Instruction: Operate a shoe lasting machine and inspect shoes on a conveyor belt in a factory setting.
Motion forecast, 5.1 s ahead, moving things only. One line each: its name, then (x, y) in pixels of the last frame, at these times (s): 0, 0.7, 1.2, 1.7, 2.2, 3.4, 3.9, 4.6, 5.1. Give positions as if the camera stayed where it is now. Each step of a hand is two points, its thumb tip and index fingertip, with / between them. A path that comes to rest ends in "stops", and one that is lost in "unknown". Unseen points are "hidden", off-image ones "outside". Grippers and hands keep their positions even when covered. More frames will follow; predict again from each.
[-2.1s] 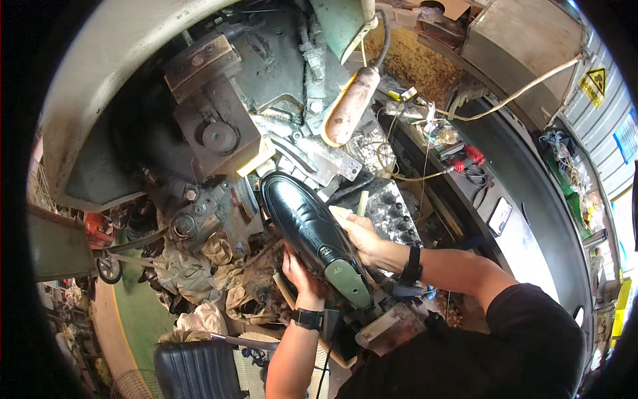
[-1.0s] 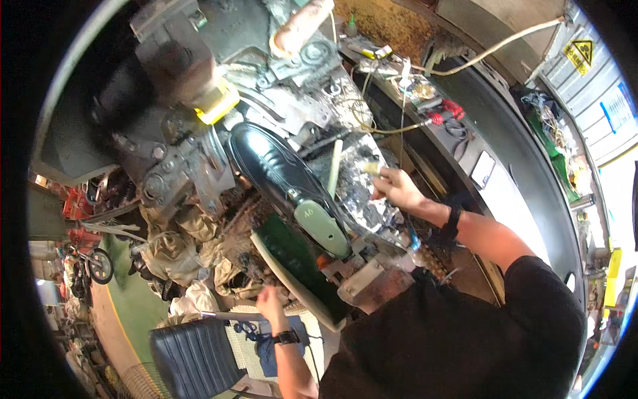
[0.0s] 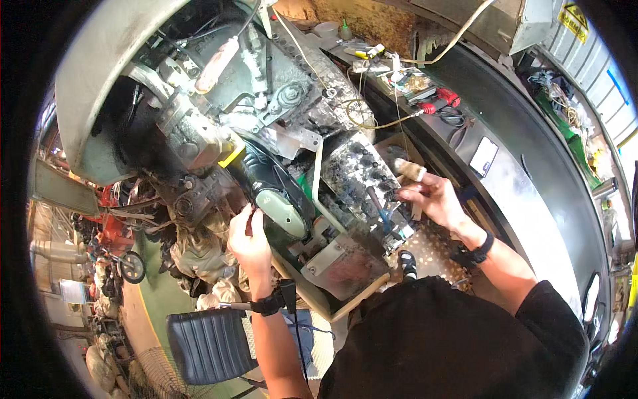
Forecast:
black leather shoe on green last: (272, 190) (272, 190) (264, 190) (267, 186) (271, 186) (280, 174) (317, 238) (500, 215) (588, 274)
left hand: (255, 214)/(251, 208) (242, 212)/(235, 201) (292, 206)/(242, 191) (294, 203)/(243, 189) (303, 206)/(249, 190) (242, 231)/(240, 223) (254, 239)/(244, 207) (484, 183)/(481, 181) (443, 205)/(435, 202)
right hand: (404, 195)/(402, 170) (448, 208)/(467, 160) (435, 204)/(450, 149) (438, 191)/(433, 167) (436, 182)/(427, 166) (290, 223)/(295, 181) (382, 296)/(360, 253) (557, 232)/(560, 222) (566, 246)/(569, 249)

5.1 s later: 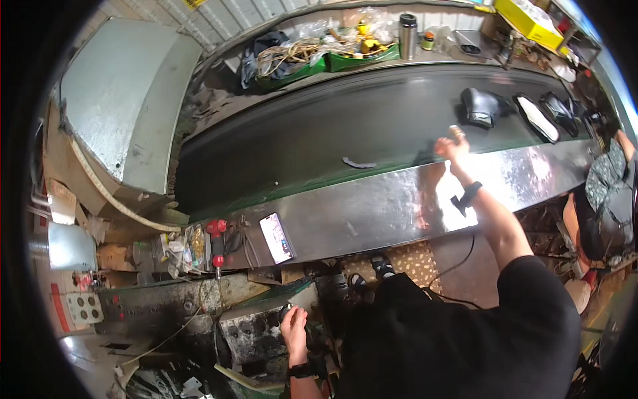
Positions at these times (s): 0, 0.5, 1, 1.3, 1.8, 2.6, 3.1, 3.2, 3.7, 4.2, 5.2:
left hand: (300, 310)/(298, 305) (314, 266)/(308, 258) (357, 229)/(357, 220) (368, 236)/(370, 227) (366, 234)/(364, 223) (390, 255)/(390, 253) (371, 282)/(370, 278) (365, 297)/(363, 292) (374, 366)/(374, 363) (397, 374)/(396, 370) (416, 376)/(415, 372)
right hand: (441, 141)/(449, 133) (384, 252)/(374, 238) (446, 291)/(452, 277) (434, 348)/(440, 339) (460, 303)/(467, 289) (479, 319)/(481, 313) (483, 297)/(480, 290) (482, 285)/(477, 279) (444, 250)/(439, 241) (406, 287)/(394, 275) (393, 311)/(385, 302)

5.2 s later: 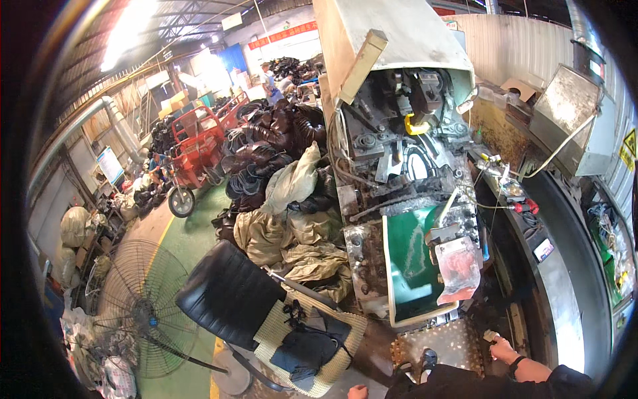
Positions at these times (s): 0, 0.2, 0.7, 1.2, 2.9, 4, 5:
left hand: (366, 388)/(367, 386) (365, 382)/(365, 381) (381, 385)/(381, 384) (370, 379)/(370, 377) (493, 362)/(490, 360) outside (120, 361)/(121, 363)
right hand: (491, 348)/(492, 342) (497, 358)/(494, 347) (510, 364)/(509, 357) (511, 341)/(510, 342) (565, 343)/(561, 336) outside (124, 350)/(125, 344)

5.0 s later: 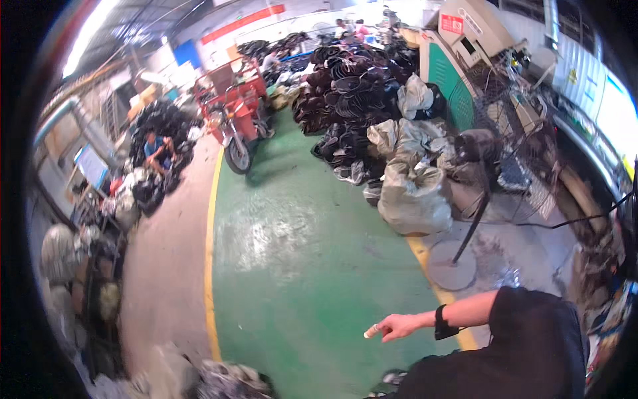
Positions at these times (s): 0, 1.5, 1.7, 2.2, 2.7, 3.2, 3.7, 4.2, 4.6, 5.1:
left hand: outside (191, 204)/(192, 205) (187, 185)/(188, 186) (184, 187)/(185, 190) (207, 164)/(208, 168) (259, 123)/(261, 126) (286, 92)/(287, 94) (278, 88)/(278, 90) (287, 79)/(287, 81) (279, 76)/(279, 77)
right hand: (389, 339)/(370, 334) (252, 180)/(257, 179) (243, 176)/(246, 176) (220, 145)/(223, 143) (230, 175)/(234, 176) (280, 117)/(285, 116) (299, 99)/(303, 100) (297, 80)/(299, 80) (301, 64)/(302, 64) (307, 73)/(308, 74)

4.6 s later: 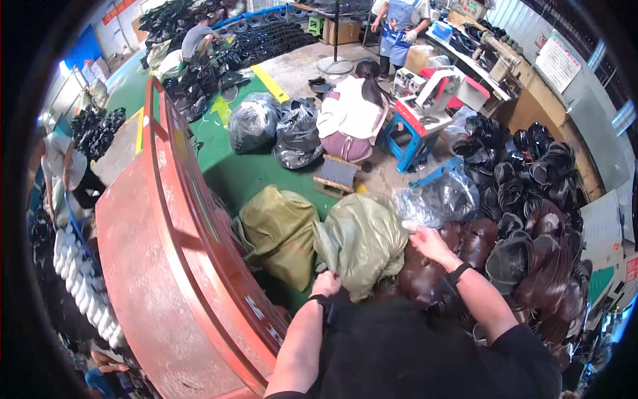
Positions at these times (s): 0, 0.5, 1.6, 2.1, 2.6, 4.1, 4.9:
left hand: (337, 278)/(337, 275) (259, 201)/(259, 202) (202, 89)/(200, 90) (193, 75)/(193, 76) (239, 14)/(242, 14) outside outside
right hand: (413, 237)/(411, 228) (389, 217)/(388, 216) (244, 92)/(246, 93) (231, 69)/(238, 68) (229, 53)/(238, 53) (268, 25)/(273, 28) (249, 48)/(252, 53)

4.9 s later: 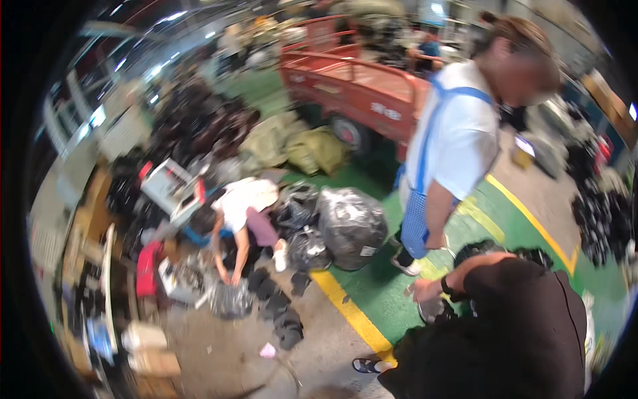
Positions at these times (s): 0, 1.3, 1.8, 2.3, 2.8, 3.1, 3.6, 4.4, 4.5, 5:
left hand: outside outside (226, 294)/(230, 297) (157, 287)/(159, 290) (135, 327)/(138, 329) (133, 336)/(135, 337) (106, 280)/(109, 281) (102, 291)/(100, 293) (101, 288)/(100, 292) (105, 283)/(107, 289)
right hand: (420, 299)/(409, 293) (408, 292)/(405, 291) (251, 226)/(251, 223) (224, 280)/(231, 278) (180, 300)/(187, 304) (159, 295)/(164, 298) (132, 249)/(134, 247) (103, 259)/(105, 260) (102, 261)/(103, 263) (96, 268)/(94, 270)

